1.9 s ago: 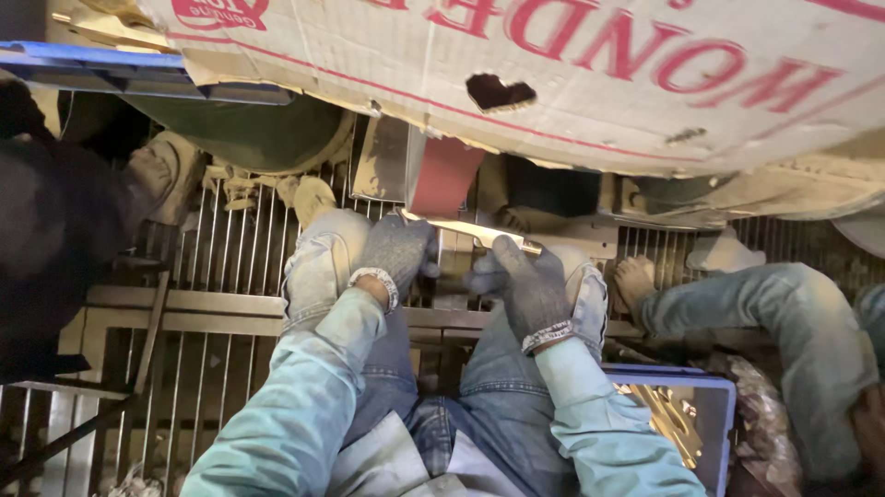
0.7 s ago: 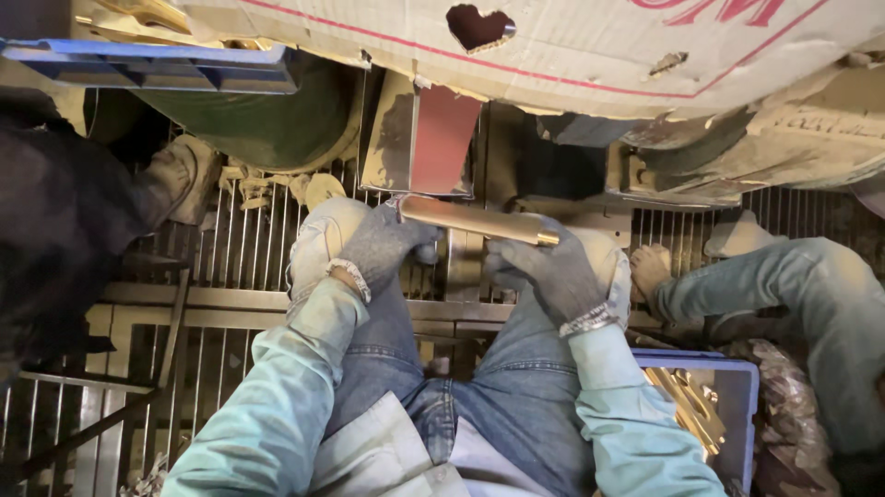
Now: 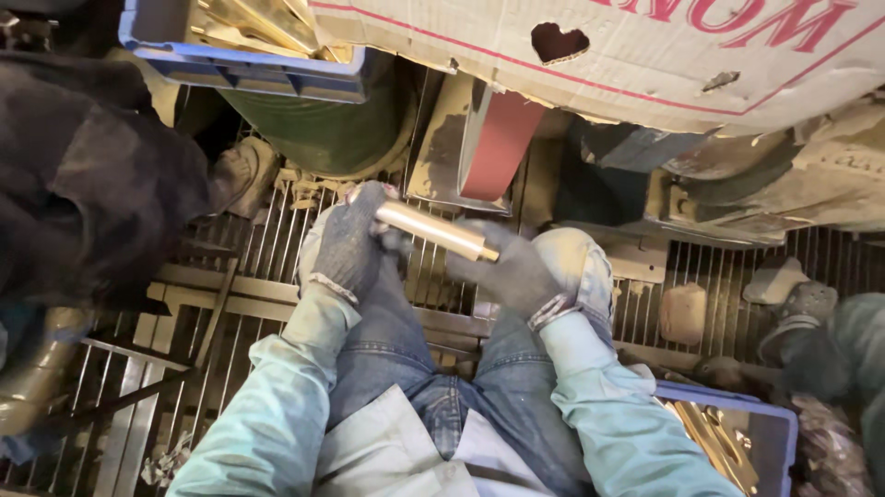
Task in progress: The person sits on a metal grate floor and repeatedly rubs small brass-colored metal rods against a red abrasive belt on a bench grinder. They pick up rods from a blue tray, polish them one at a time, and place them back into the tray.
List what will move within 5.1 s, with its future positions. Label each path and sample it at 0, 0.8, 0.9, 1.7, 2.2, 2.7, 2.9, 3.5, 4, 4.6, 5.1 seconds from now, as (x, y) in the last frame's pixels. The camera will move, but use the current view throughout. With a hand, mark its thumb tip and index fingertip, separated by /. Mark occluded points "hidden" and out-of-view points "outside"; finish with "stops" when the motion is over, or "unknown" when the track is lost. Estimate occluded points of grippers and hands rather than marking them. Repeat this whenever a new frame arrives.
brass handle rod: (434, 231) (256, 36) stops
brass handle rod: hidden hidden hidden hidden hidden (691, 465) (687, 433) (509, 336) (530, 238) (463, 201) (433, 193)
left hand: (374, 187)/(391, 201) (348, 137)/(357, 134) (397, 179)/(409, 184) (467, 250)/(476, 251) (452, 252)/(462, 253) (455, 262)/(469, 261) (468, 265)/(479, 271) (453, 272)/(467, 300) (490, 238)/(491, 230) (432, 208)/(435, 215) (398, 198)/(398, 203)
right hand: (457, 266)/(461, 230) (486, 264)/(487, 242) (486, 262)/(488, 241) (619, 452)/(642, 448) (604, 441)/(625, 436) (706, 428)/(679, 421) (708, 425)/(661, 404) (577, 373)/(540, 324) (556, 265)/(560, 243) (489, 212)/(487, 210) (460, 203)/(456, 213)

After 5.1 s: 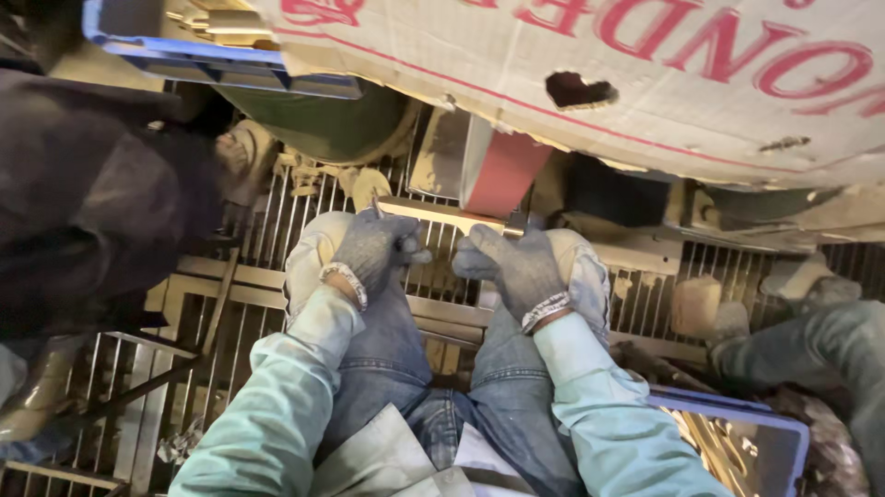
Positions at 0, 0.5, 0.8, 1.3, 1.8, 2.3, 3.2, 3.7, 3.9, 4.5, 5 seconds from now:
brass handle rod: (448, 218) (559, 265) (583, 330) (555, 257) (458, 218) (497, 236) (448, 224) (561, 250) (547, 249) (448, 230) (570, 250)
left hand: (411, 222)/(411, 227) (515, 262)/(517, 274) (541, 329)/(546, 305) (513, 253)/(510, 253) (422, 220)/(424, 226) (461, 232)/(458, 237) (412, 224)/(413, 234) (524, 248)/(514, 255) (504, 245)/(497, 249) (414, 231)/(414, 244) (528, 246)/(524, 246)
right hand: (477, 233)/(471, 239) (587, 290)/(587, 270) (609, 366)/(625, 321) (590, 280)/(585, 267) (491, 231)/(484, 228) (534, 247)/(529, 245) (481, 234)/(474, 232) (595, 273)/(586, 265) (579, 273)/(575, 264) (479, 238)/(470, 245) (603, 269)/(595, 262)

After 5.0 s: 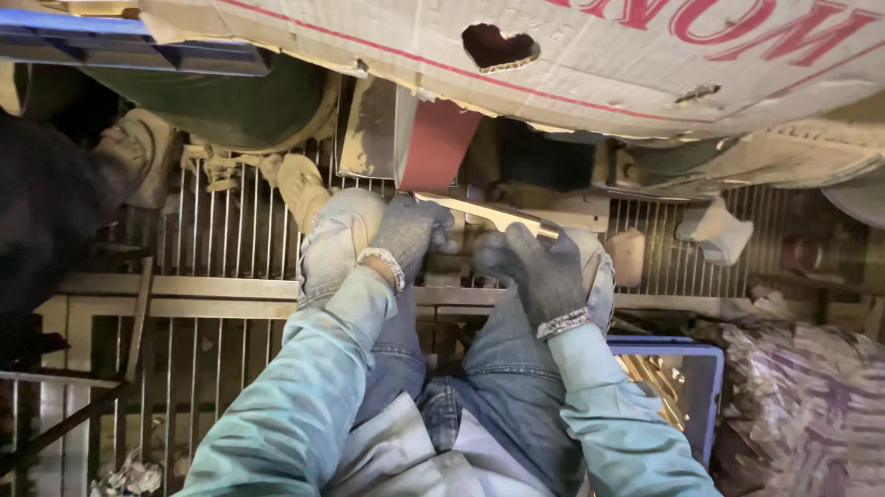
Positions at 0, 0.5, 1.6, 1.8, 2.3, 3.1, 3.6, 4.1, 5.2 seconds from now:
brass handle rod: (485, 214) (378, 203) (396, 208) (346, 203) (470, 215) (364, 203) (478, 215) (376, 202) (491, 275)
left hand: (446, 214)/(443, 214) (339, 208)/(342, 218) (362, 222)/(368, 227) (305, 213)/(307, 225) (432, 216)/(429, 224) (322, 209)/(322, 225) (435, 218)/(435, 221) (336, 214)/(336, 225) (435, 280)/(439, 259)
right hand: (514, 229)/(509, 223) (410, 211)/(406, 213) (427, 216)/(423, 222) (379, 208)/(375, 217) (496, 226)/(489, 223) (397, 208)/(394, 220) (508, 225)/(498, 229) (408, 207)/(403, 226) (524, 308)/(530, 277)

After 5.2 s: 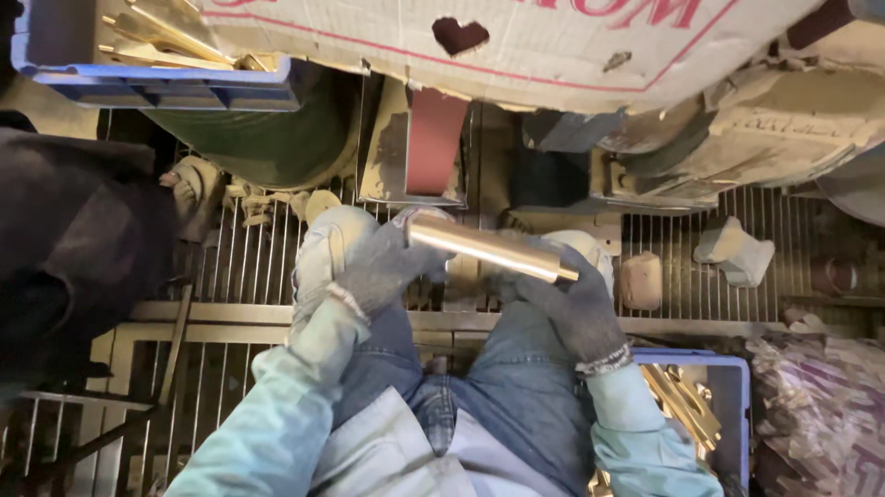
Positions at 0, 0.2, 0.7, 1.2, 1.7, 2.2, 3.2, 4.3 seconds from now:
brass handle rod: (491, 250) (476, 279) (464, 274) (481, 215) (427, 194) (380, 189) (451, 264) hidden
left hand: (438, 256)/(443, 239) (428, 286)/(435, 251) (411, 290)/(419, 258) (446, 219)/(441, 223) (393, 198)/(398, 203) (349, 205)/(347, 205) (401, 256)/(415, 250) (328, 189)/(345, 182)
right hand: (523, 279)/(529, 252) (511, 310)/(517, 267) (495, 309)/(501, 260) (506, 227)/(499, 230) (450, 196)/(448, 207) (402, 187)/(403, 199) (478, 298)/(482, 256) (433, 281)/(436, 258)

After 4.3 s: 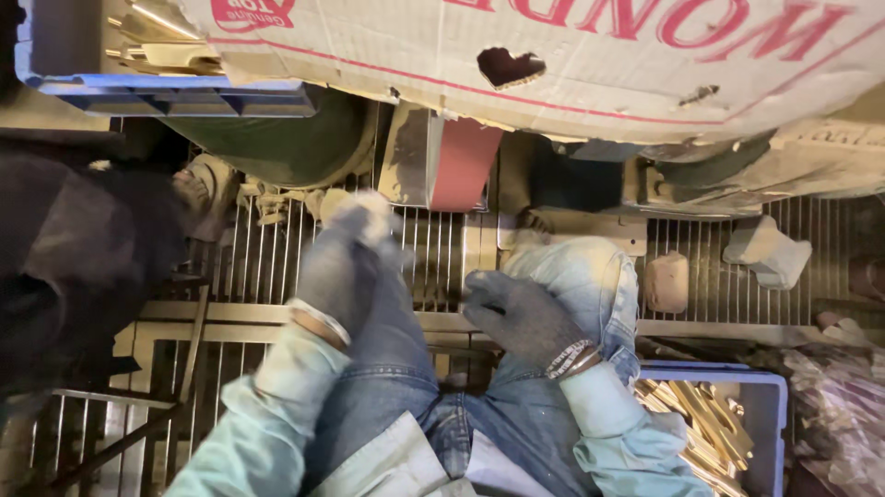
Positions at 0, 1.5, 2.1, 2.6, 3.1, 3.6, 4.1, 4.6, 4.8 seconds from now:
brass handle rod: hidden (770, 480) (536, 390) (520, 244) (446, 215) (424, 211) (539, 250) (526, 232) (496, 219)
left hand: (355, 214)/(373, 205) (449, 302)/(458, 303) (472, 319)/(490, 337) (481, 251)/(482, 243) (413, 222)/(413, 226) (392, 222)/(392, 227) (496, 253)/(500, 252) (480, 242)/(479, 241) (460, 226)/(459, 228)
right hand: (465, 311)/(468, 284) (827, 485)/(808, 453) (614, 442)/(562, 387) (546, 266)/(543, 243) (472, 227)/(469, 228) (450, 227)/(446, 229) (569, 280)/(570, 249) (559, 253)/(555, 237) (524, 230)/(516, 233)

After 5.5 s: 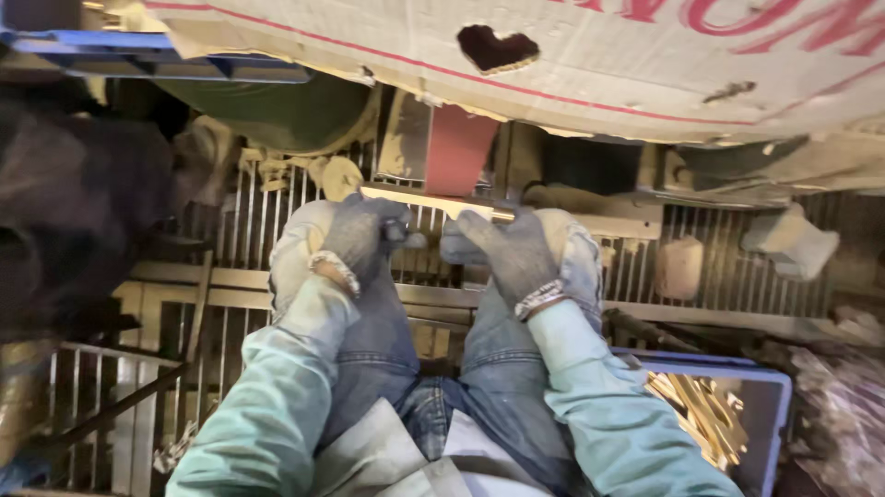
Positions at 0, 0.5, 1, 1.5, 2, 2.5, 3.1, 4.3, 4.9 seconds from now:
brass handle rod: (437, 203) (493, 211) (412, 200) (528, 212) (402, 204) (521, 211) (422, 200) (410, 205) (518, 214)
left hand: (397, 206)/(399, 215) (454, 212)/(449, 216) (378, 207)/(380, 216) (488, 214)/(486, 214) (365, 211)/(370, 224) (478, 229)/(481, 235) (386, 209)/(387, 215) (375, 213)/(375, 226) (474, 222)/(480, 224)
right hand: (462, 222)/(466, 226) (523, 225)/(521, 220) (446, 212)/(444, 216) (558, 231)/(555, 224) (437, 211)/(433, 220) (551, 222)/(543, 219) (457, 210)/(449, 217) (443, 214)/(438, 227) (549, 222)/(541, 220)

